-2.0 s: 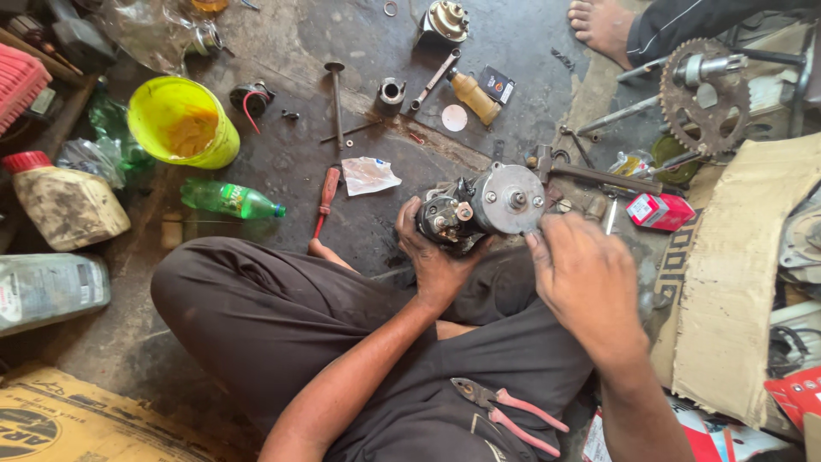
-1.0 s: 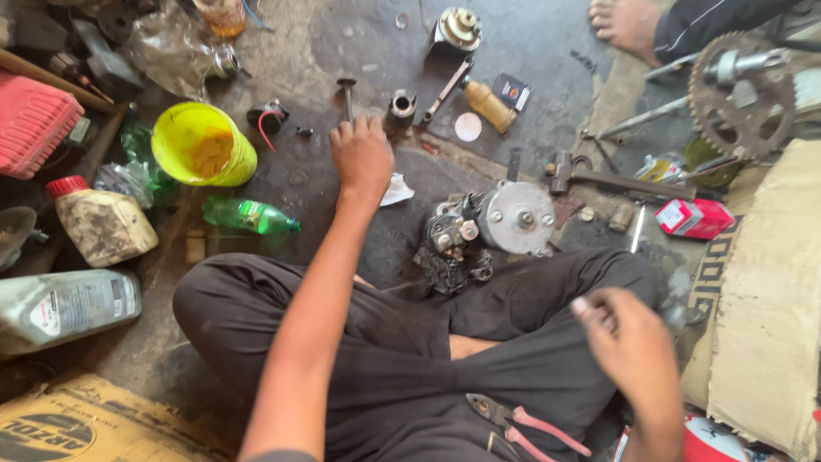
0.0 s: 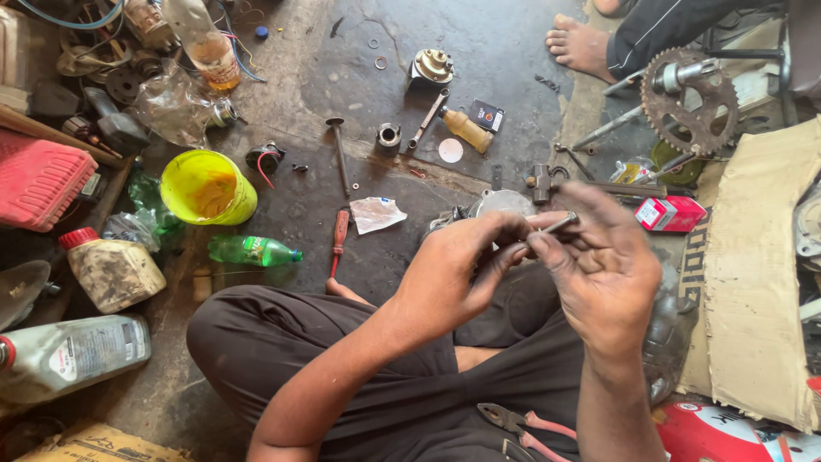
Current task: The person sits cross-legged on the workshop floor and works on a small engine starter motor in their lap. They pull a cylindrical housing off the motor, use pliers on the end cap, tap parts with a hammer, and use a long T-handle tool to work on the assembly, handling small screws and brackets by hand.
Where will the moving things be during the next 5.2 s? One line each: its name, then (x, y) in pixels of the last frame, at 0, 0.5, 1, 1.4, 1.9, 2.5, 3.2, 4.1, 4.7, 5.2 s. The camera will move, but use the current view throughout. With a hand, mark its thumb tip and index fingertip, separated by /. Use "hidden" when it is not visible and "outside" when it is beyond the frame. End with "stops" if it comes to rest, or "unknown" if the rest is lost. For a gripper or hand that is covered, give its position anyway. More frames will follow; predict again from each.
starter motor: (494, 209) (494, 209) (494, 209) (485, 240) (492, 241) (485, 248) (493, 248) (473, 261) (486, 241) (486, 241)
long thin bolt: (552, 228) (564, 236) (579, 199) (521, 224) (520, 211) (479, 219) (481, 223) (452, 229) hidden hidden
left hand: (516, 253)/(522, 225) (530, 267)/(538, 243) (466, 280)/(445, 212) (510, 292)/(471, 256) (459, 244)/(462, 212) (462, 233)/(469, 216) (466, 233)/(477, 216) (452, 236)/(455, 220) (525, 405)/(559, 383) (517, 259)/(439, 188)
right hand: (541, 242)/(576, 188) (581, 239)/(602, 208) (641, 201)/(657, 191) (587, 216)/(598, 209) (586, 199)/(594, 191) (512, 224)/(504, 202) (515, 220)/(515, 204) (469, 217)/(490, 209) (466, 224)/(492, 198) (541, 248)/(552, 235)

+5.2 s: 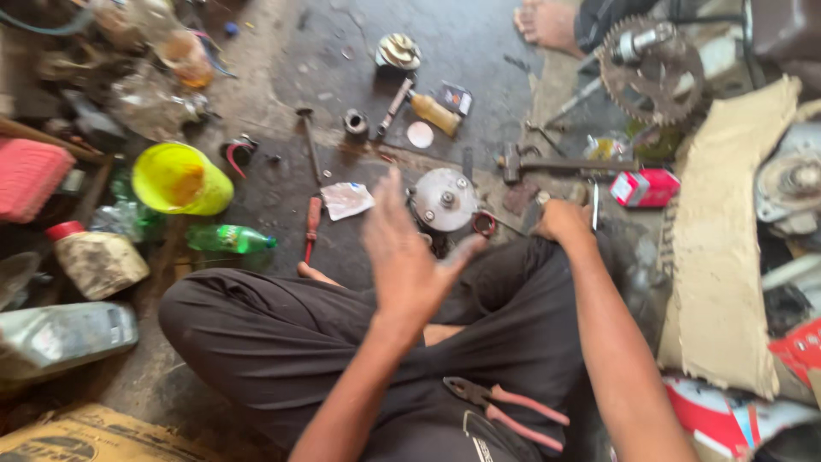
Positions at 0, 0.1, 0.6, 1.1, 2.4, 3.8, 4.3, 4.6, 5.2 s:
T-handle socket wrench: (511, 226) (504, 222) (613, 210) (676, 207) (479, 96) (487, 91) (494, 52) (491, 66) (500, 84)
left hand: (478, 235)/(392, 167) (474, 226)/(395, 170) (457, 226)/(416, 161) (459, 213)/(418, 157) (444, 170)/(440, 152) (441, 77)/(454, 107) (460, 76)/(484, 105) (462, 93)/(484, 120) (469, 95)/(486, 123)
right hand: (529, 231)/(540, 218) (521, 229)/(527, 216) (603, 192)/(605, 188) (687, 222)/(670, 217) (479, 103)/(468, 87) (547, 20)/outside outside outside/(530, 16) (599, 17)/(547, 41)

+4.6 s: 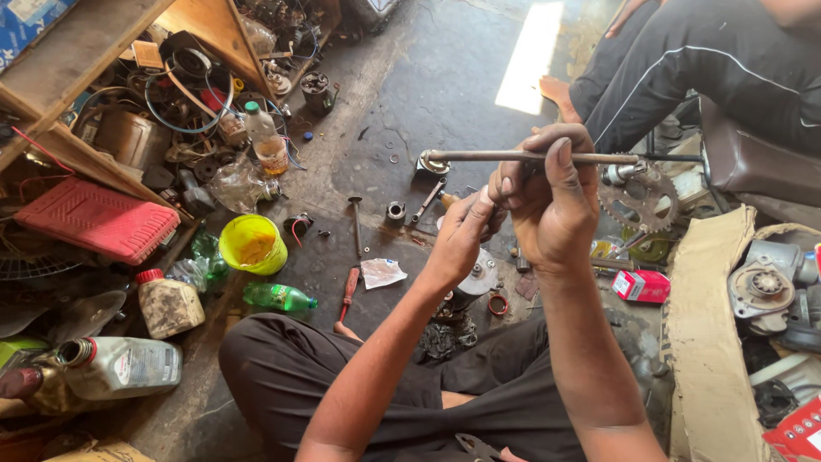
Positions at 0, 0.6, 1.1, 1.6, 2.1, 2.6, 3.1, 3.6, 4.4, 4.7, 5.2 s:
T-handle socket wrench: (511, 180) (517, 193) (499, 182) (482, 172) (476, 192) (457, 203) (462, 202) (455, 176) (443, 208) (490, 175) (510, 184)
left hand: (486, 196)/(503, 217) (492, 198)/(504, 220) (488, 195)/(507, 199) (502, 179)/(481, 184) (500, 179)/(501, 175) (528, 183)/(509, 189) (518, 169)/(512, 180) (516, 193)/(503, 199) (530, 196)/(518, 192) (516, 185)/(496, 203) (538, 207)/(511, 216)
right hand: (570, 146)/(540, 153) (587, 158)/(552, 169) (535, 164)/(521, 149) (530, 172)/(527, 139) (465, 206)/(441, 100) (469, 212)/(437, 110) (457, 217)/(437, 110) (426, 176)/(433, 66) (427, 225)/(435, 79) (452, 248)/(444, 107) (438, 232)/(441, 91)

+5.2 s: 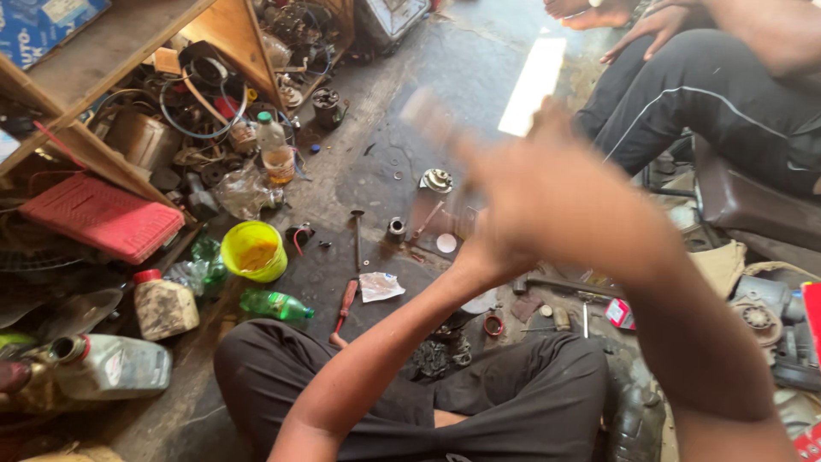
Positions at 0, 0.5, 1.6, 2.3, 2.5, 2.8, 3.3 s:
starter motor: (470, 308) (470, 308) (459, 296) stops
T-handle socket wrench: (512, 207) (529, 216) (539, 229) (540, 233) (556, 231) (543, 239) (540, 243)
left hand: (537, 231)/(510, 239) (539, 229)/(524, 230) (489, 321)/(458, 258) (491, 330)/(457, 284) (488, 332)/(456, 287) (478, 334)/(452, 300) (479, 337)/(458, 306)
right hand: (441, 249)/(451, 115) (500, 174)/(520, 78) (582, 207)/(542, 154) (582, 200)/(601, 175) (602, 182)/(611, 178) (580, 197)/(596, 179) (573, 209)/(613, 210)

